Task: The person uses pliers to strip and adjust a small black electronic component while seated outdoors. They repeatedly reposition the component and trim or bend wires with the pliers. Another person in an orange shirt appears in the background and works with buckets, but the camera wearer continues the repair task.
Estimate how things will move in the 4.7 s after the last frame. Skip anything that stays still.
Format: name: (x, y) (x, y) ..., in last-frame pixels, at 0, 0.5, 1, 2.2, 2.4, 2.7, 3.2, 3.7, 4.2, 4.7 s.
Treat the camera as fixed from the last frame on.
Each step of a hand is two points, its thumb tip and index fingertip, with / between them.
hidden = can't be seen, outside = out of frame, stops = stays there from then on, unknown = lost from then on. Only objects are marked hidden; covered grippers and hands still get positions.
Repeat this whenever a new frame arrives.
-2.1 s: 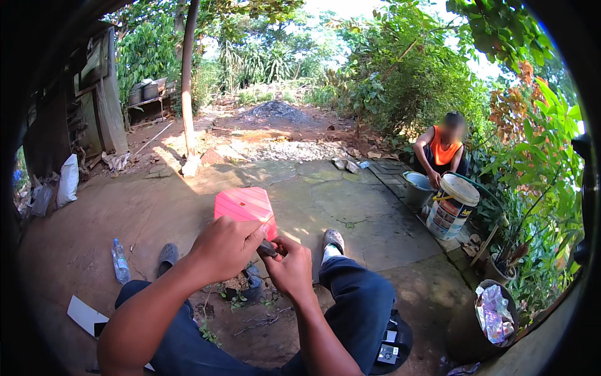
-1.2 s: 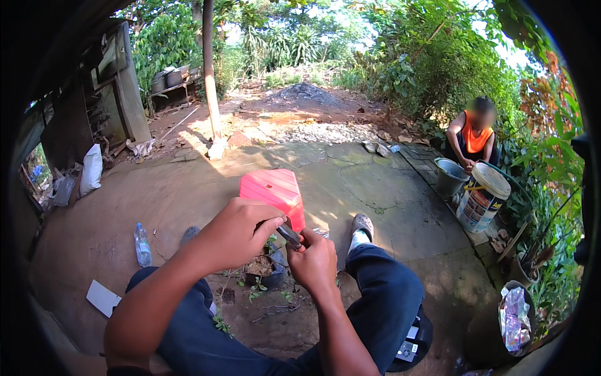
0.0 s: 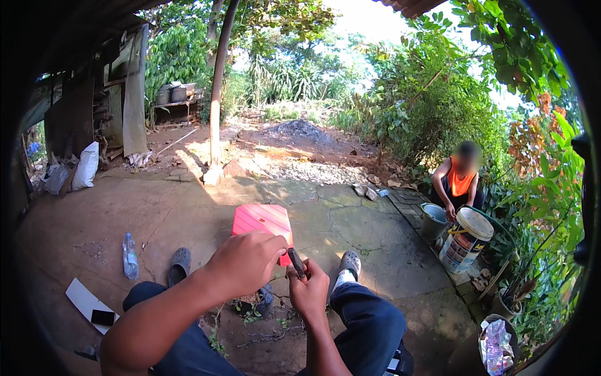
dark metal pliers: (297, 263) (295, 269) (295, 276) (287, 283) (287, 284) (288, 283) (294, 278) (296, 274) (290, 275) (295, 275)
thin metal wire: (285, 249) (287, 261) (290, 275) (283, 289) (284, 290) (283, 288) (289, 277) (291, 268) hidden hidden
left hand: (277, 257)/(279, 252) (280, 261)/(276, 265) (281, 280)/(276, 284) (276, 288)/(267, 297) (276, 290)/(266, 298) (276, 288)/(268, 297) (286, 276)/(280, 280) (290, 270)/(286, 268) (296, 272)/(297, 263) (300, 269)/(298, 265)
right hand: (292, 270)/(299, 272) (291, 275)/(301, 260) (291, 275)/(297, 262) (279, 284)/(284, 266) (280, 281)/(286, 267) (279, 278)/(285, 271) (287, 274)/(294, 271) (290, 275)/(295, 273) (285, 276)/(291, 274) (291, 277)/(297, 268)

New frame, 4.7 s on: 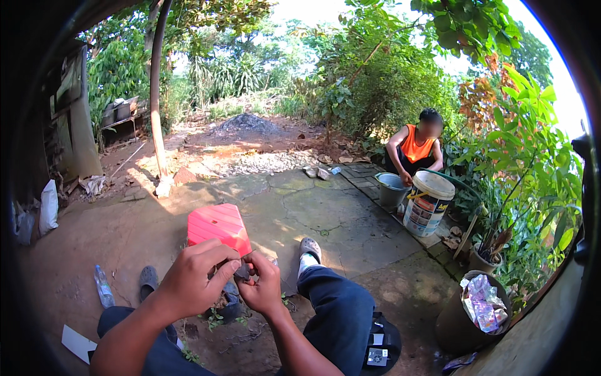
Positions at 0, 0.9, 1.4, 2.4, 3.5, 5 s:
dark metal pliers: (244, 272) (256, 262) (252, 262) (245, 262) (247, 263) (252, 265)
thin metal wire: hidden (234, 251) (240, 255) (234, 255) (239, 255) (246, 262)
left hand: (236, 266)/(235, 262) (237, 257)/(233, 249) (235, 257)/(235, 253) (226, 258)/(227, 256) (231, 257)/(233, 254) (234, 264)/(239, 258)
right hand: (241, 274)/(244, 264) (250, 265)/(253, 263) (252, 265)/(254, 260) (245, 266)/(248, 259) (239, 270)/(252, 257) (242, 270)/(252, 258)

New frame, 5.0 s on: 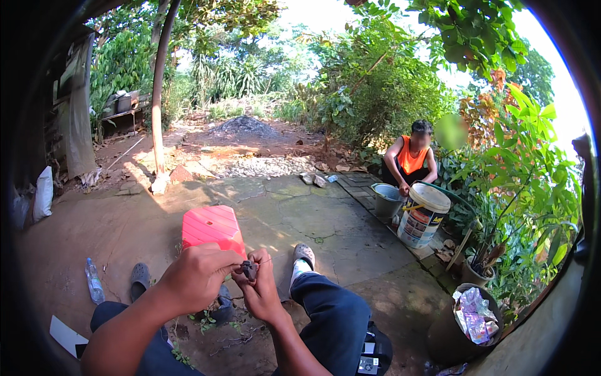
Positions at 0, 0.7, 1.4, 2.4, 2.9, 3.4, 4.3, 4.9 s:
dark metal pliers: (249, 270) (250, 271) (249, 270) (260, 270) (254, 267) (258, 267) (262, 269) (260, 275)
thin metal wire: (243, 266) hidden hidden hidden hidden (263, 257) (255, 264) (253, 273)
left hand: (233, 268)/(238, 262) (236, 265)/(238, 264) (243, 267)/(237, 265) (260, 256)/(263, 252) (254, 252)/(253, 253) (249, 265)/(255, 253) (233, 267)/(241, 264) (236, 276)/(241, 280)
right hand: (238, 274)/(249, 262) (243, 270)/(245, 269) (242, 272)/(249, 277) (250, 270)/(253, 271) (244, 271)/(247, 265) (253, 271)/(257, 271) (252, 273)/(263, 262) (251, 275)/(260, 268)

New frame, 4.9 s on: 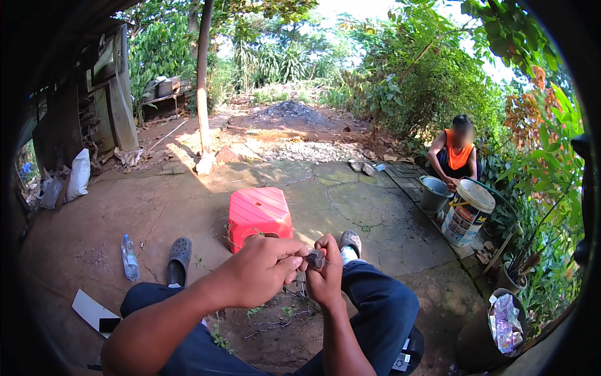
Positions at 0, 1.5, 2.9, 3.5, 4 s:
dark metal pliers: (316, 259) (315, 258) (304, 268) (309, 266) (310, 268)
left hand: (296, 260)/(300, 264) (301, 260)/(306, 255) (291, 265)/(308, 254) (288, 265)/(310, 258) (290, 270)/(312, 258)
right hand: (306, 259)/(316, 253) (297, 262)/(309, 253) (296, 267)/(307, 255) (293, 273)/(305, 258) (289, 273)/(301, 259)

